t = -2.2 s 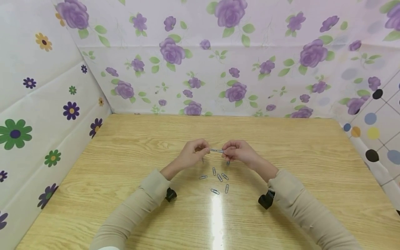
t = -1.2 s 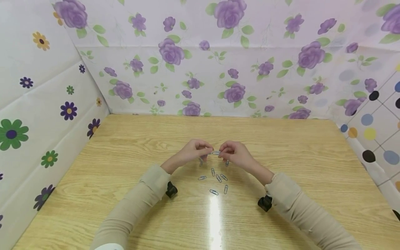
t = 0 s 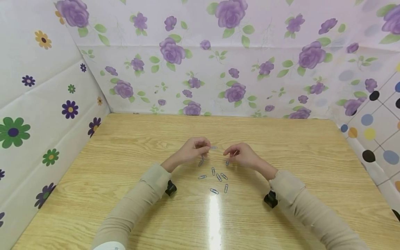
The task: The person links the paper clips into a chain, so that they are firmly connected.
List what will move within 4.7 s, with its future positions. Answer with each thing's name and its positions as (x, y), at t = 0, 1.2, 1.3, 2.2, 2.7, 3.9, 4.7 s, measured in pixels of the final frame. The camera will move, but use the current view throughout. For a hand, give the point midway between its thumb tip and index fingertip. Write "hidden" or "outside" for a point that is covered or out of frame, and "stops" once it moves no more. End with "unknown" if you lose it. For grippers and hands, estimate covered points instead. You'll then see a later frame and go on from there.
blue paper clip: (227, 162) (227, 164) (227, 164) (228, 158) (232, 156) (219, 148) (218, 151)
right hand: (223, 157) (226, 162) (226, 163) (225, 157) (227, 155) (218, 146) (217, 150)

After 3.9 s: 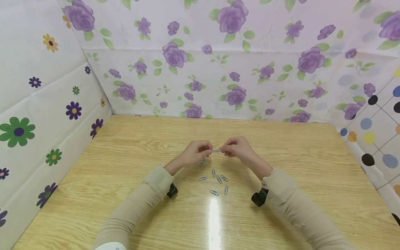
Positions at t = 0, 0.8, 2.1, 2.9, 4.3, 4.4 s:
right hand: (218, 148) (218, 151) (222, 151) (221, 149) (222, 175) (221, 175)

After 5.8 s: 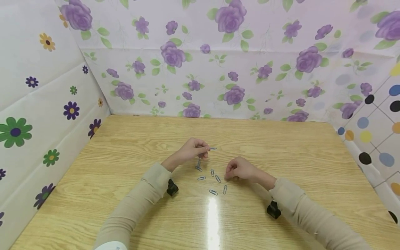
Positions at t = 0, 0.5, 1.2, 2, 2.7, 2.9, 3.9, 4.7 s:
blue paper clip: (226, 176) (228, 169) (227, 157) (219, 150) (217, 151) (217, 151) stops
right hand: (223, 175) (224, 167) (224, 157) (218, 149) (216, 150) (218, 149) (214, 151) (215, 151)

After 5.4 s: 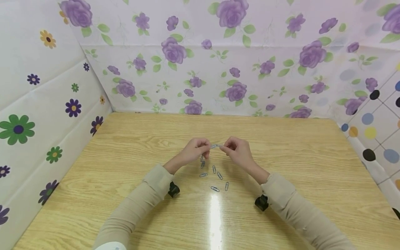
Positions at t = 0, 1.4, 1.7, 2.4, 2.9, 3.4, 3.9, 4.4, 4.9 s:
blue paper clip: (227, 186) (227, 186) (227, 186) (227, 187) (228, 186) (230, 168) (225, 160) (224, 154) (220, 150)
right hand: (220, 148) (221, 148) (224, 162) (224, 186) (225, 187) (224, 168) (223, 159) (223, 154) (219, 150)

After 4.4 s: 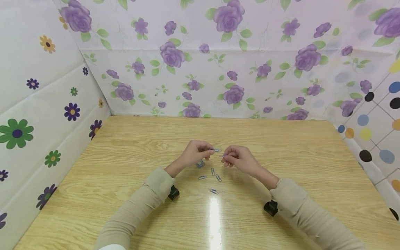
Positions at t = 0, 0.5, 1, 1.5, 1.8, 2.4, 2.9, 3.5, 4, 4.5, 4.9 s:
blue paper clip chain: (201, 162) (201, 162) (201, 162) (200, 162) (201, 162) (203, 162) (199, 159) (193, 159) (194, 159) stops
blue paper clip: (212, 172) (212, 172) (212, 172) (212, 172) (212, 172) (212, 172) (212, 172) (213, 172) (211, 172) (213, 162) (211, 151)
left hand: (212, 151) (211, 151) (210, 152) (209, 153) (209, 151) (213, 151) (202, 145) (194, 143) (196, 145) (198, 147) (200, 149)
right hand: (221, 156) (218, 152) (217, 152) (221, 152) (221, 152) (218, 153) (216, 159) (209, 170) (210, 170) (211, 161) (211, 150)

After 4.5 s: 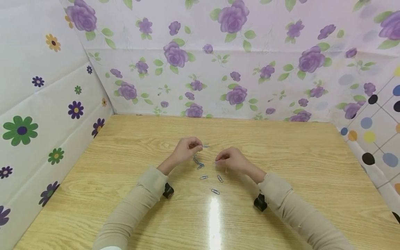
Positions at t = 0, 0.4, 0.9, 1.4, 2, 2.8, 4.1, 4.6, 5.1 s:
blue paper clip: (216, 162) (213, 151) (211, 150) (211, 151) (210, 152) (213, 151) hidden hidden hidden
right hand: (213, 161) (213, 150) (209, 149) (209, 150) (210, 151) (213, 150) (217, 177) (218, 177) (218, 173)

